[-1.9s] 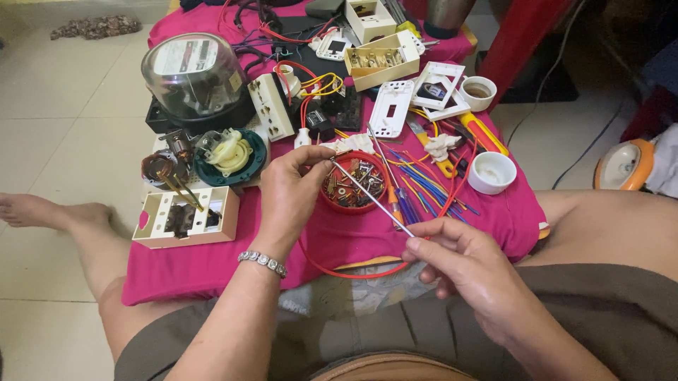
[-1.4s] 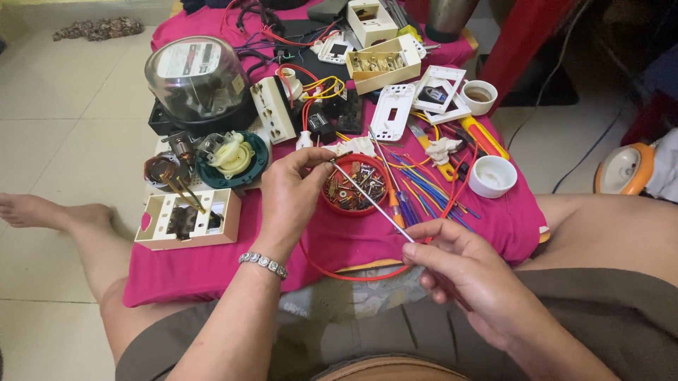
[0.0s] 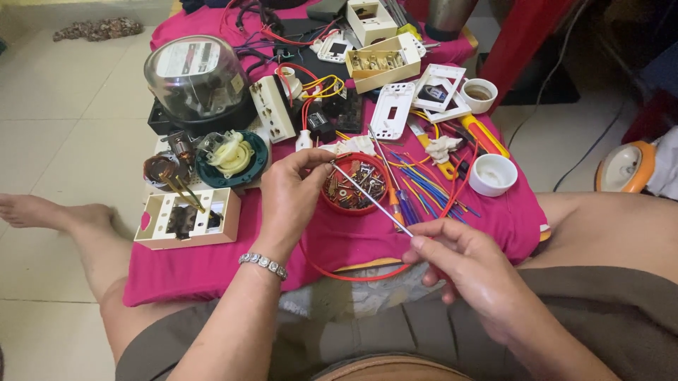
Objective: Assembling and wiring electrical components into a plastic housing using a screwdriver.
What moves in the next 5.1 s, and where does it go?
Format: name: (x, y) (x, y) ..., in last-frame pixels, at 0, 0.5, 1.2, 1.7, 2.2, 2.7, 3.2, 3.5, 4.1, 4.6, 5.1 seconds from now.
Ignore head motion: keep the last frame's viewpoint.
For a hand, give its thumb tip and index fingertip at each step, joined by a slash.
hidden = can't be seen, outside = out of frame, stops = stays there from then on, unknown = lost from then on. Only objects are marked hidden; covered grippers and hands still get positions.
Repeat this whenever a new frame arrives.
right hand: (421, 243)/(408, 237) (412, 246)/(405, 237) (420, 243)/(407, 240) (415, 249)/(409, 250) (427, 235)/(400, 238) (430, 232)/(409, 236) (424, 236)/(408, 239) (420, 252)/(411, 239) (420, 247)/(408, 238) (421, 240)/(410, 235) (419, 250)/(412, 228)

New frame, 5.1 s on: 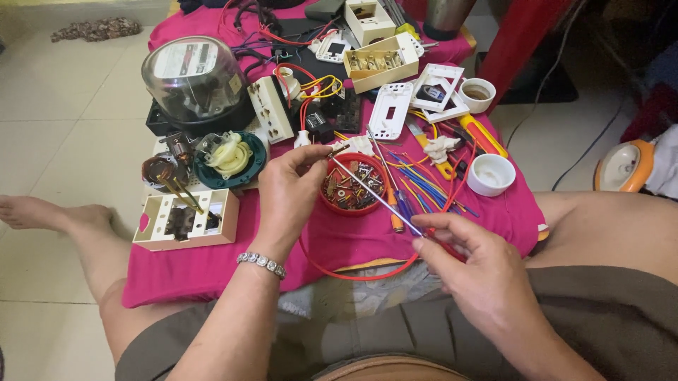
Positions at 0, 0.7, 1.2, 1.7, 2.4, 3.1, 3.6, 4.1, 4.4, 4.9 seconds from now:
right hand: (419, 249)/(411, 228) (422, 244)/(422, 226) (418, 247)/(412, 236) (420, 247)/(410, 235) (418, 245)/(411, 235) (418, 238)/(402, 238) (414, 253)/(405, 241) (426, 235)/(394, 241) (424, 231)/(397, 235) (412, 242)/(401, 231)

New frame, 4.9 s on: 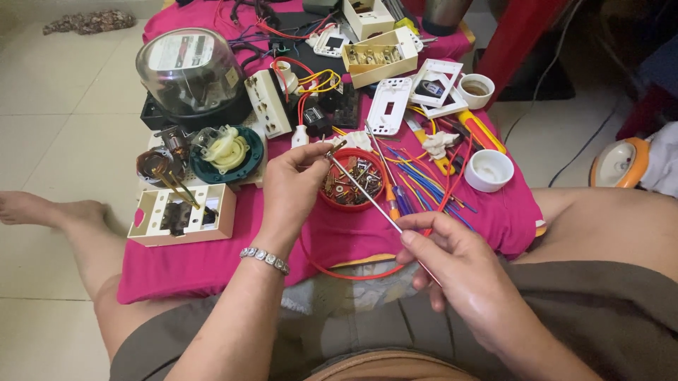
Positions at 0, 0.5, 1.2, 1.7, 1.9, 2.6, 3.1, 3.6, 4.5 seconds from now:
right hand: (410, 237)/(399, 226) (404, 247)/(395, 230) (430, 229)/(419, 241) (417, 238)/(400, 235) (419, 241)/(406, 236) (423, 229)/(404, 242) (425, 231)/(403, 229) (420, 249)/(415, 232) (424, 240)/(408, 230)

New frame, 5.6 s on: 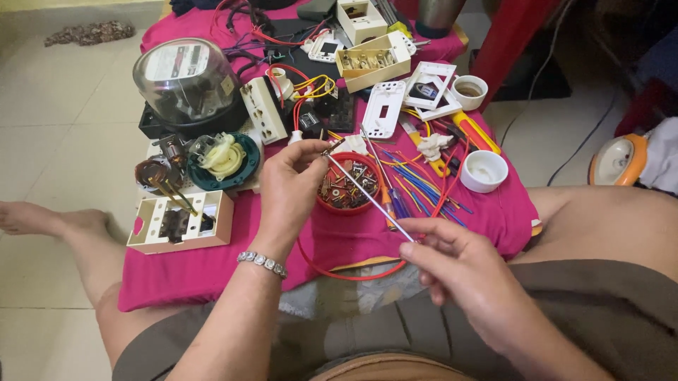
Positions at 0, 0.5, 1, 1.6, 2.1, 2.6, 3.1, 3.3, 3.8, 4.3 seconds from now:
long screwdriver with red handle: (400, 229) (401, 227) (397, 228) (400, 228) (398, 227) (399, 226) (418, 199) (408, 170) (397, 151) (391, 141)
red wire with brass plug pins: (356, 278) (356, 282) (355, 280) (356, 281) (356, 280) (357, 281) (358, 277) (361, 279) (368, 284) (374, 291)
left hand: (323, 161)/(328, 150) (323, 164)/(331, 151) (319, 166)/(326, 152) (321, 164)/(326, 151) (319, 162)/(325, 150) (318, 164)/(325, 149) (317, 163)/(319, 141) (331, 172)/(342, 144) (357, 181)/(354, 153) (348, 169)/(347, 153)
right hand: (409, 252)/(398, 228) (416, 239)/(397, 223) (414, 233)/(395, 227) (419, 231)/(396, 224) (414, 228)/(388, 222) (423, 220)/(395, 230) (415, 204)/(399, 209) (394, 181)/(397, 178) (374, 159)/(378, 153) (370, 147)/(373, 138)

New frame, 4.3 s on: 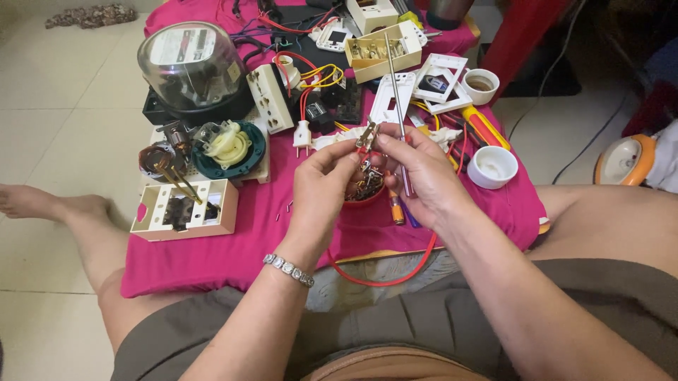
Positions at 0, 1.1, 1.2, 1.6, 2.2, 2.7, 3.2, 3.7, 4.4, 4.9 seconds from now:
long screwdriver with red handle: (402, 132) (401, 134) (401, 135) (406, 130) (405, 128) (400, 129) (397, 132) (374, 136) (375, 132) (398, 152)
red wire with brass plug pins: (379, 285) (380, 290) (380, 290) (382, 288) (380, 284) (378, 284) (380, 289) (376, 287) (385, 291) (392, 291)
left hand: (355, 160)/(355, 144) (367, 160)/(367, 165) (366, 161)/(367, 166) (358, 161)/(364, 170) (367, 162)/(367, 163) (369, 168)/(367, 165) (347, 152)/(354, 155) (353, 155)/(349, 151) (359, 148)/(358, 155) (348, 143)/(348, 149)
right hand: (380, 138)/(382, 128) (380, 149)/(382, 144) (379, 149)/(381, 143) (382, 149)/(385, 144) (380, 145)/(384, 141) (377, 152)/(378, 148) (375, 149)/(376, 147) (355, 147)/(361, 162) (361, 155)/(363, 158) (388, 165)/(390, 162)

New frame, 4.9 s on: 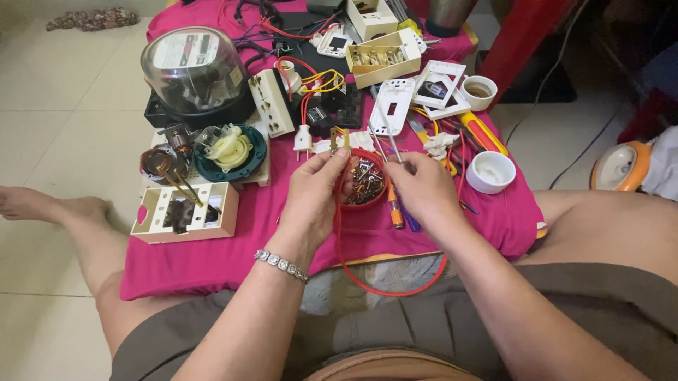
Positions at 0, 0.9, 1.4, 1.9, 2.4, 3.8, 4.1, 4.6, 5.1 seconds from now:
long screwdriver with red handle: (397, 157) (407, 180) (407, 180) (407, 180) (407, 180) (407, 180) hidden hidden hidden
red and black pliers: (464, 158) (464, 158) (464, 158) (451, 143) (448, 142) (379, 173) (365, 194) (356, 186) (380, 175)
white plastic switch frame: (439, 84) (439, 84) (439, 84) (439, 84) (429, 76) (423, 87) stops
white plastic switch frame: (448, 102) (448, 102) (448, 102) (448, 102) (434, 96) (431, 100) stops
left hand: (349, 147)/(349, 154) (340, 157)/(341, 157) (344, 148)/(345, 149) (341, 146)/(346, 148) (341, 148)/(345, 150) (324, 139)/(329, 143) (325, 140)/(328, 143) (328, 136)/(329, 139) (326, 123)/(322, 127)
right hand: (387, 169)/(390, 167) (426, 158)/(427, 159) (477, 130)/(470, 124) (456, 134)/(466, 132) (454, 127)/(465, 125) (405, 169)/(398, 168) (385, 185)/(375, 185) (370, 225)/(375, 162) (365, 194)/(376, 175)

